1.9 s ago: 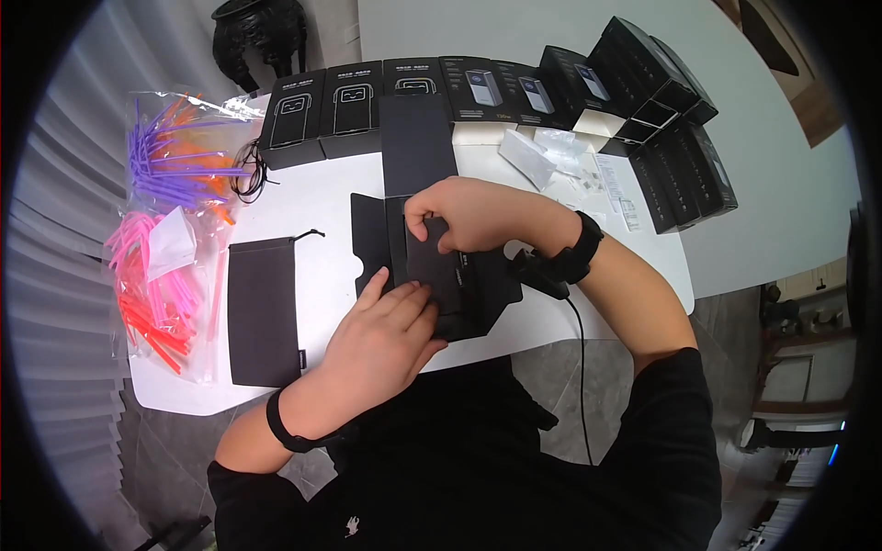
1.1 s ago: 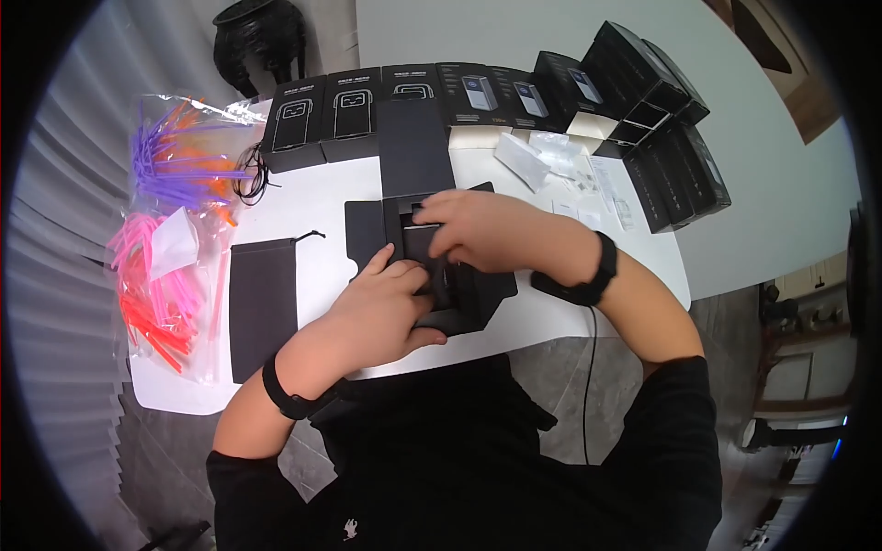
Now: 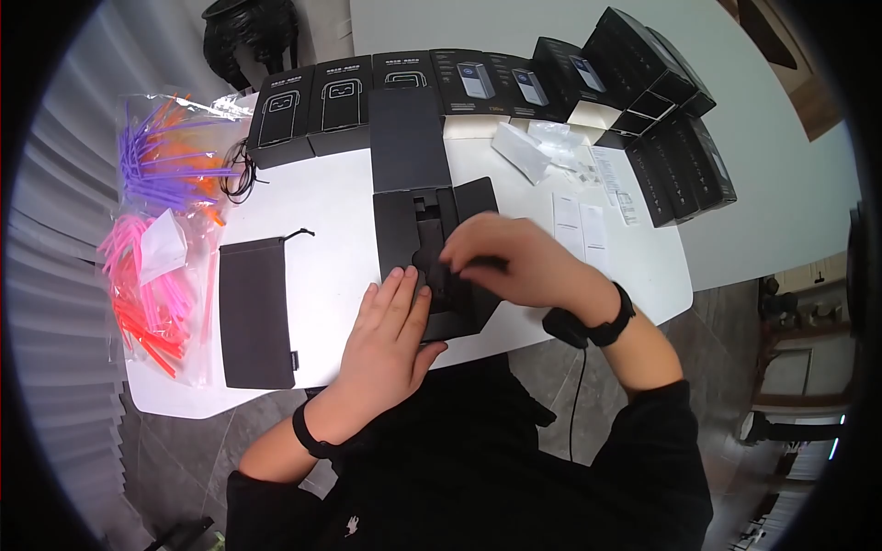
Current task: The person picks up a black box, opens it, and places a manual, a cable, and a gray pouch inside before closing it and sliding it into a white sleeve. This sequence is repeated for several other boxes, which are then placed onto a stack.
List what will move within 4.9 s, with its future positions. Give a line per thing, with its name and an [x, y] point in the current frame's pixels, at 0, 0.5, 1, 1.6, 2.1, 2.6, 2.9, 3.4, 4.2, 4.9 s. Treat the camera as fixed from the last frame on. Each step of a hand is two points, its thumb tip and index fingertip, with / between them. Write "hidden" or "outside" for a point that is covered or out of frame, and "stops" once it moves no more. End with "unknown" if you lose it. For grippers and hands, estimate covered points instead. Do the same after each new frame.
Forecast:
black box with robot drawing: [433, 262] [423, 259] [424, 261] [423, 236] [429, 242] [426, 240] [426, 239] [416, 222] [438, 208] [446, 231]
black printed sleeve with white lining: [577, 77] [577, 77] [577, 77] [577, 77] [577, 77] [577, 77] [577, 77] [577, 77] [575, 74] [558, 90]
left hand: [432, 345]/[424, 287] [432, 347]/[423, 288] [435, 352]/[433, 296] [433, 327]/[434, 270] [411, 318]/[403, 278] [412, 317]/[408, 293] [410, 306]/[390, 264] [384, 302]/[365, 248] [384, 270]/[378, 215] [393, 298]/[389, 239]
right hand: [473, 265]/[458, 256] [459, 284]/[445, 250] [463, 250]/[459, 215] [464, 159]/[456, 136] [491, 290]/[462, 259] [460, 306]/[460, 266] [452, 296]/[471, 248] [488, 288]/[484, 239] [587, 103]/[587, 93] [584, 98]/[575, 120]

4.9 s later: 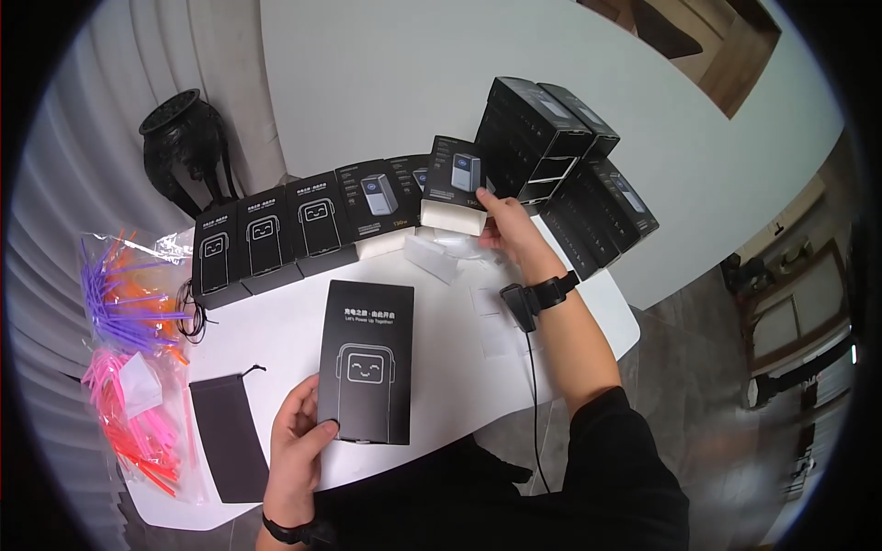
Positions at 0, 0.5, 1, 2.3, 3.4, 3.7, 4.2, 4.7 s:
black box with robot drawing: [365, 362] [357, 357] [348, 374] [346, 402] hidden hidden hidden hidden
black printed sleeve with white lining: [458, 182] [435, 201] [402, 225] [341, 316] [365, 350] [569, 218] [647, 186] [635, 183]
left hand: [333, 426]/[322, 376] [329, 436]/[301, 373] [314, 445]/[294, 385] [343, 421]/[295, 370] [356, 440]/[314, 373] [545, 347]/[550, 242] [657, 253]/[646, 194] [647, 245]/[633, 193]
right hand: [480, 188]/[476, 211] [459, 240]/[439, 243] [410, 281]/[408, 265] [370, 373]/[368, 313] [427, 403]/[414, 338] [658, 279]/[640, 232] [691, 200]/[675, 197] [676, 192]/[661, 189]

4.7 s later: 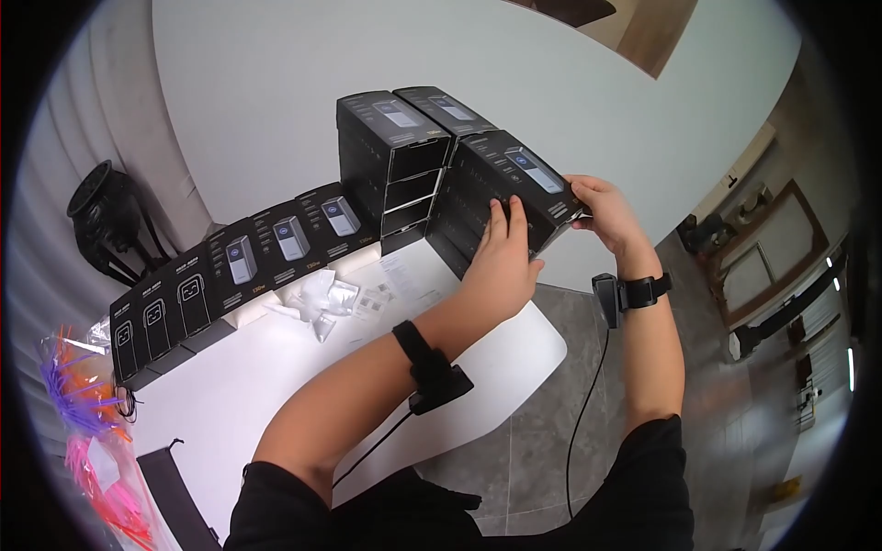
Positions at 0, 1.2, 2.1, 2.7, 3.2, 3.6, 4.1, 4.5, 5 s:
black box with robot drawing: [127, 340] [127, 340] [134, 362] [148, 413] [240, 466] [233, 461] [239, 456] [246, 455] [249, 457]
left hand: [537, 262]/[508, 200] [84, 350]/[83, 332] [131, 399]/[128, 392] [163, 478]/[145, 454] [242, 525]/[221, 503] [178, 436]/[150, 396] [241, 487]/[226, 466] [215, 486]/[206, 475] [218, 490]/[212, 482]
right hand: [575, 183]/[556, 183] [143, 384]/[127, 355] [159, 407]/[147, 374] [194, 474]/[178, 431] [301, 523]/[286, 487] [226, 437]/[201, 400] [264, 464]/[241, 456] [316, 456]/[284, 445] [308, 467]/[279, 442]

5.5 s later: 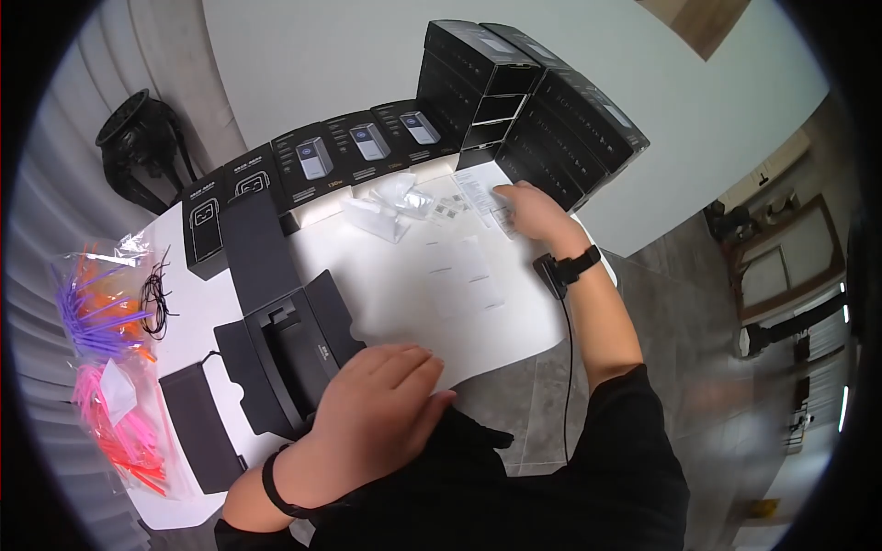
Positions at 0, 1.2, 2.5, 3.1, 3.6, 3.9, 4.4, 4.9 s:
white paper manual: [491, 201] [477, 189] [311, 342] [294, 353] [302, 365] [307, 368] [318, 380] [318, 380]
left hand: [440, 399]/[441, 367] [390, 413]/[382, 385] [300, 376]/[311, 369] [278, 371]/[276, 362] [296, 412]/[276, 387] [298, 414]/[278, 388] [270, 413]/[243, 385] [234, 402]/[217, 375]
right hand: [517, 212]/[499, 192] [479, 201]/[492, 177] [320, 373]/[312, 338] [293, 351]/[273, 333] [294, 355]/[278, 339] [301, 356]/[284, 342] [321, 311]/[306, 289] [360, 331]/[356, 302]

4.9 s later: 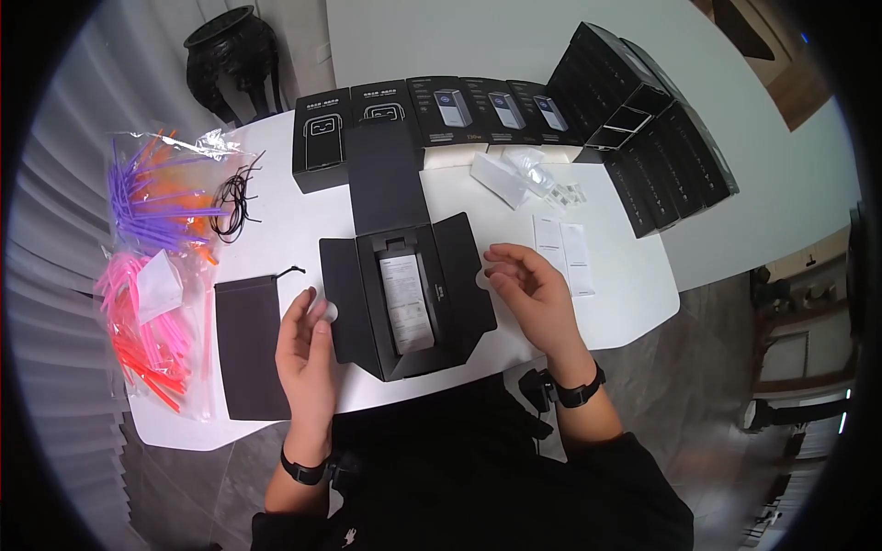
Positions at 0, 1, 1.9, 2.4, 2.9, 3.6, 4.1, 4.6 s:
gray drawstring pouch: [251, 347] [264, 350] [333, 245] [398, 262] [402, 271] [404, 287] [393, 285] [391, 297]
cable in white wrapper: [498, 180] [498, 180] [498, 180] [498, 180] [504, 189] [475, 246] [519, 219] [452, 297]
left hand: [322, 324]/[306, 292] [239, 288]/[235, 279] [294, 286]/[319, 266] [389, 278]/[410, 266] [394, 291]/[411, 279] [398, 310]/[415, 295] [380, 300]/[405, 286] [366, 306]/[401, 278]
right hand: [491, 279]/[491, 250] [312, 356]/[292, 343] [417, 304]/[359, 284] [517, 236]/[504, 221] [499, 199]/[505, 195] [485, 264]/[486, 243] [519, 238]/[520, 218] [481, 317]/[487, 291]

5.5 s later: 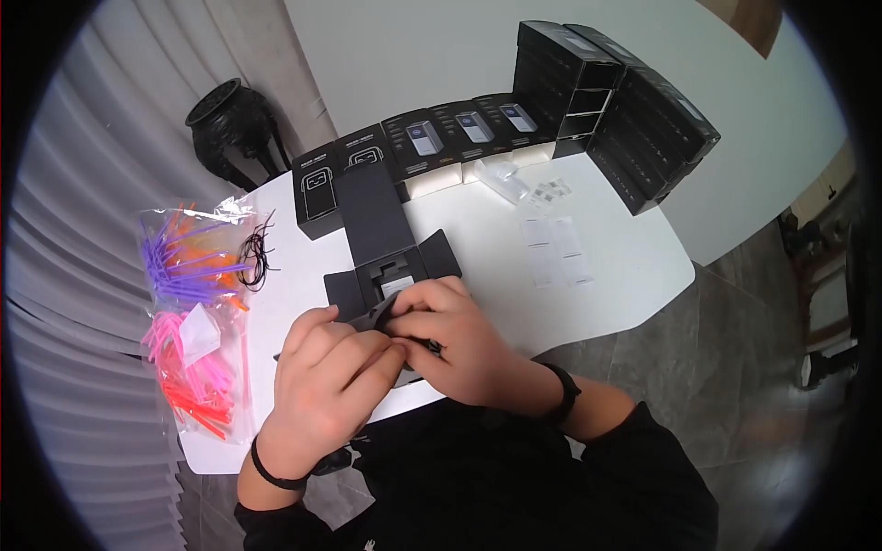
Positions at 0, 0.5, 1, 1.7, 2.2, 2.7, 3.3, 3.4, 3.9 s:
gray drawstring pouch: [383, 328] [367, 388] [378, 378] [402, 332] [406, 339] [407, 354] [417, 349] [419, 351] [407, 379]
left hand: [383, 370]/[397, 349] [334, 400]/[285, 365] [373, 408]/[369, 382] [364, 370]/[360, 371] [392, 349]/[396, 340] [387, 342]/[384, 331] [410, 381]/[404, 358] [423, 387]/[408, 359] [398, 411]/[390, 382]
right hand: [400, 343]/[399, 319] [397, 394]/[394, 371] [405, 351]/[404, 281] [422, 340]/[409, 301] [422, 359]/[408, 332] [422, 372]/[412, 328] [435, 399]/[431, 353] [431, 406]/[427, 357] [424, 421]/[421, 383]

